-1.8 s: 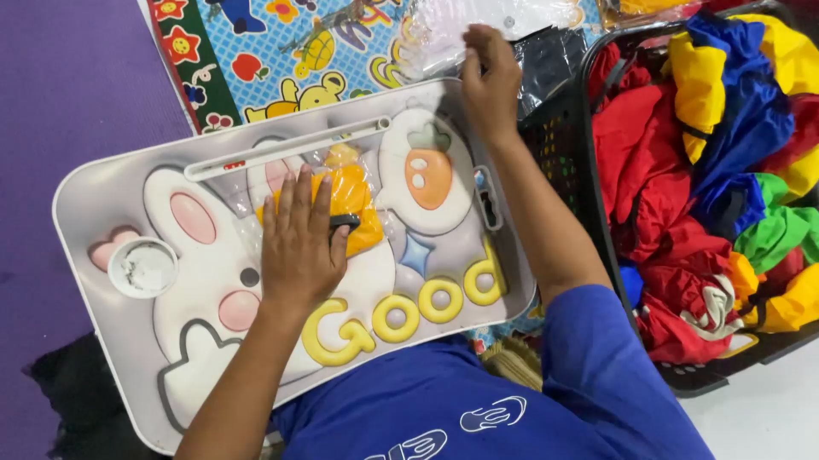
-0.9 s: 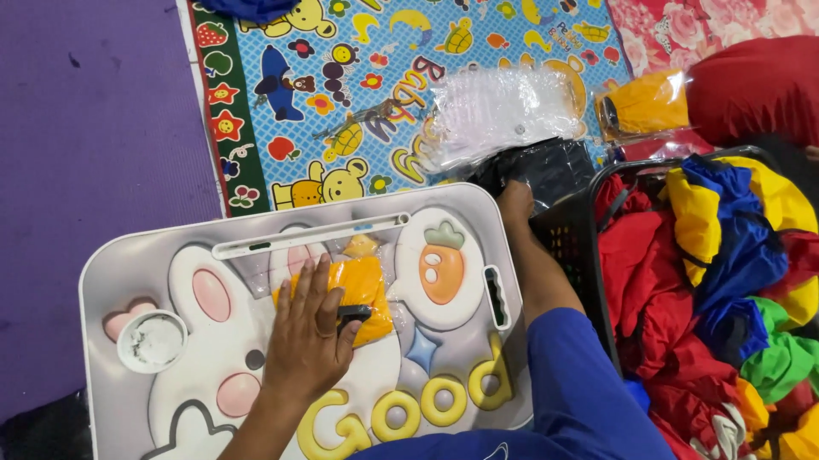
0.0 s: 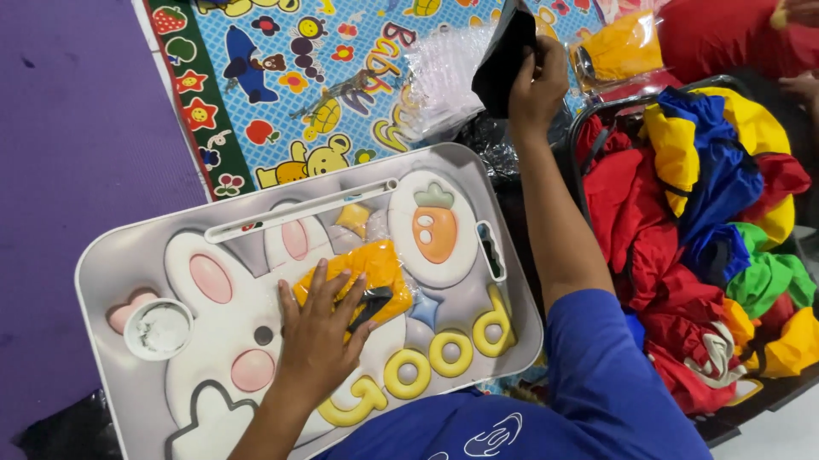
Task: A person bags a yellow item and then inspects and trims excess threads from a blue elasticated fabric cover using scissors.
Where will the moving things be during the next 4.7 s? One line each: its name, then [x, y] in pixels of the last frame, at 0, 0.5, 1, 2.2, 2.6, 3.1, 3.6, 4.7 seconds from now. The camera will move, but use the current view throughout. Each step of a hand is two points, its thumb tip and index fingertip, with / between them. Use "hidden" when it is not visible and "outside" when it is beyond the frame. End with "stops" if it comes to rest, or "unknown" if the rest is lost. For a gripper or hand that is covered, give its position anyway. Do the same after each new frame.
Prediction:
yellow item in clear plastic wrap: [357, 286] [359, 357] [367, 356] [394, 329] [353, 341] [345, 328] [352, 306] [352, 298]
black plastic mailer bag: [503, 61] [270, 219] [243, 326] [196, 313] [209, 314] [214, 341] [230, 331] [258, 321]
left hand: [372, 323]/[361, 280] [314, 363]/[301, 326] [224, 392]/[199, 350] [220, 344]/[203, 351] [273, 348]/[257, 360] [295, 367]/[294, 361] [311, 374]/[313, 355] [332, 367]/[309, 343]
right hand: [529, 53]/[531, 41] [327, 282]/[319, 280] [335, 328]/[322, 282] [403, 329]/[412, 273] [360, 330]/[360, 312] [340, 348]/[355, 297] [339, 324]/[365, 283] [342, 335]/[373, 274]

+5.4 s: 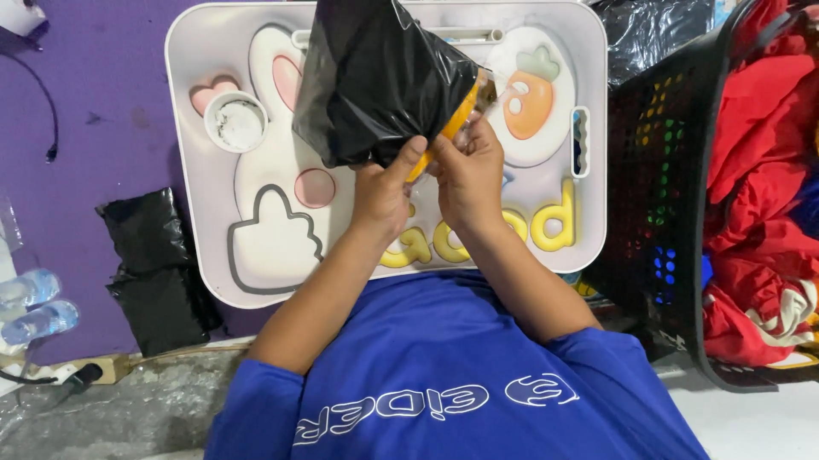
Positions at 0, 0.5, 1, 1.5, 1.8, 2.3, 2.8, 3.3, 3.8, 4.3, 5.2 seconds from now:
black plastic mailer bag: [381, 83] [393, 82] [419, 85] [439, 111] [458, 126] [424, 160] [430, 164] [433, 166] [425, 160] [460, 49] [417, 106]
left hand: [422, 156]/[399, 134] [443, 166]/[433, 144] [450, 190]/[438, 152] [451, 177]/[421, 127] [359, 148]/[343, 94] [373, 163]/[354, 135] [378, 182]/[362, 130] [384, 172]/[364, 139] [382, 168]/[359, 137] [389, 177]/[381, 144] [432, 176]/[444, 122]
right hand: [430, 129]/[446, 116] [426, 135]/[439, 133] [449, 131]/[441, 121] [464, 137]/[457, 128] [500, 168]/[495, 160] [515, 167]/[513, 159] [509, 169]/[508, 160] [485, 146]/[486, 135] [490, 149]/[491, 139] [513, 144]/[515, 97] [433, 175]/[441, 119]

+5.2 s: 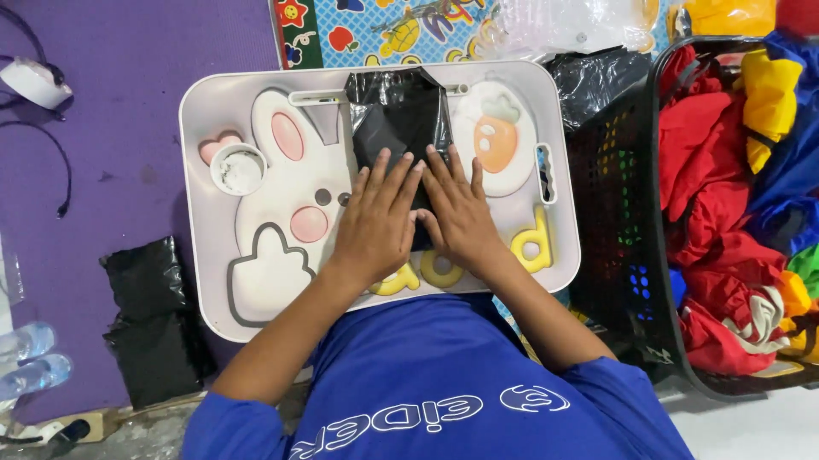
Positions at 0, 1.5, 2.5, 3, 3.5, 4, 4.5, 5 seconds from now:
black plastic mailer bag: [398, 153] [396, 149] [397, 153] [396, 153] [396, 153] [397, 153] [405, 154] [399, 132]
left hand: [414, 211]/[421, 164] [405, 221]/[402, 171] [401, 216]/[399, 165] [406, 209]/[401, 164] [405, 208]/[398, 163] [405, 207]/[400, 163] [366, 227]/[384, 161] [376, 152]/[354, 159]
right hand: [415, 210]/[418, 163] [413, 214]/[408, 168] [409, 212]/[406, 164] [409, 219]/[403, 170] [410, 221]/[404, 172] [413, 263]/[403, 180] [448, 223]/[422, 193] [428, 160]/[435, 133]

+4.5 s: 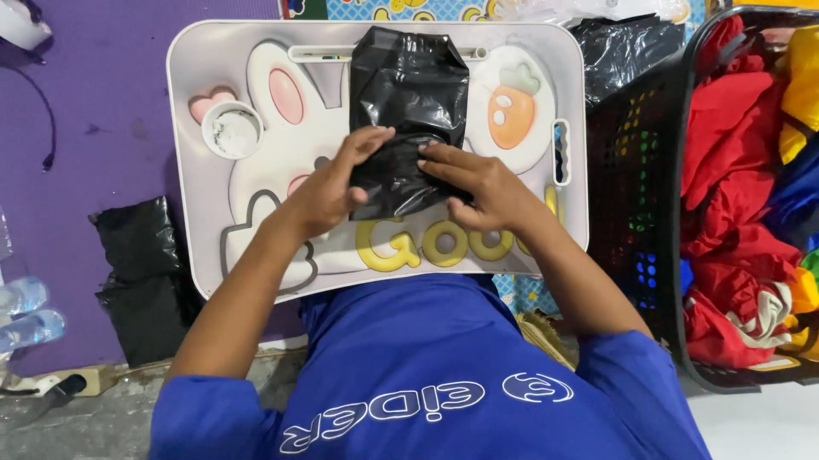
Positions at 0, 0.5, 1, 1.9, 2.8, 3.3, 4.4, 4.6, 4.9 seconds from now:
black plastic mailer bag: [407, 125] [401, 98] [403, 93] [396, 95] [397, 102] [398, 102] [410, 95] [398, 93] [389, 97]
left hand: [362, 206]/[384, 131] [375, 120]/[350, 127] [367, 102]/[346, 91] [413, 87]/[400, 36] [393, 89]/[386, 45] [393, 90]/[385, 45] [393, 86]/[387, 40] [343, 72]/[328, 37] [349, 113]/[355, 149]
right hand: [450, 203]/[423, 168] [432, 132]/[441, 102] [440, 113]/[450, 95] [401, 114]/[401, 58] [401, 116]/[403, 61] [400, 118]/[403, 61] [402, 155]/[413, 83] [402, 150]/[413, 80] [407, 148]/[415, 86]

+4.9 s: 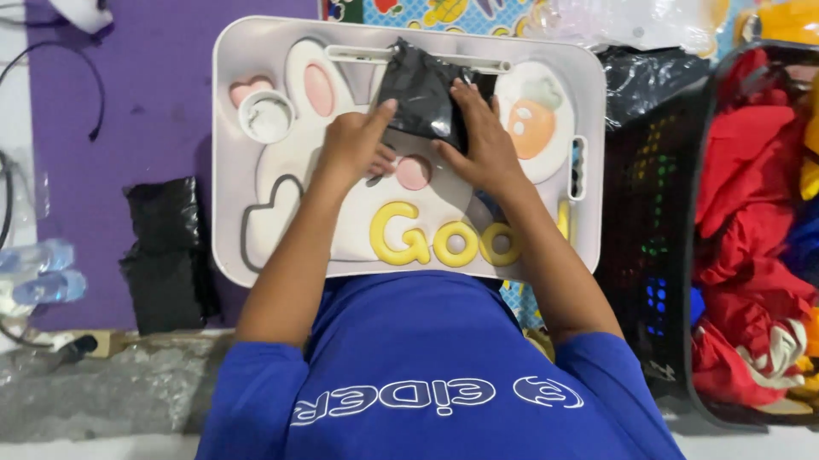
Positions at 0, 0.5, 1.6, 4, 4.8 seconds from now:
black plastic mailer bag: [429, 97] [383, 126] [143, 238] [304, 169] [304, 169]
blue elasticated fabric cover: hidden hidden hidden [530, 79] [482, 132]
left hand: [390, 107]/[390, 143] [359, 145]/[352, 128] [153, 255]/[132, 271] [525, 140]/[558, 72] [453, 113]/[455, 104]
right hand: [439, 148]/[454, 90] [442, 147]/[444, 104] [442, 160]/[449, 119] [645, 128]/[678, 119] [564, 106]/[606, 72]

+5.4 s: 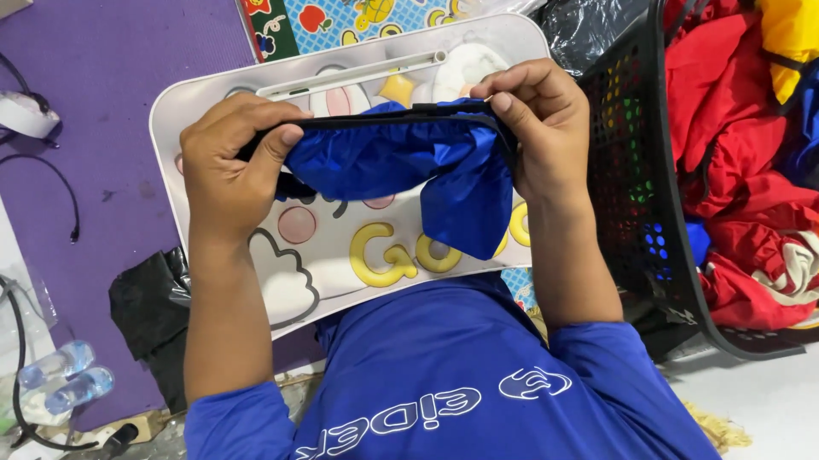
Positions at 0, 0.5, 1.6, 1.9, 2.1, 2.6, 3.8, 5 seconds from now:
blue elasticated fabric cover: [403, 160] [420, 159] [425, 177] [419, 157] [388, 135] [390, 145] [391, 149] [377, 155]
left hand: [307, 128]/[305, 115] [388, 136]/[388, 109] [385, 159]/[399, 129] [383, 146]/[385, 149] [378, 149]/[374, 165] [376, 139]/[377, 170] [428, 134]/[432, 126] [420, 132]/[423, 131]
right hand: [495, 102]/[505, 87] [470, 131]/[479, 115] [479, 130]/[494, 119] [461, 147]/[470, 130] [481, 131]/[485, 144] [491, 130]/[489, 148] [432, 134]/[437, 113] [452, 116]/[450, 123]

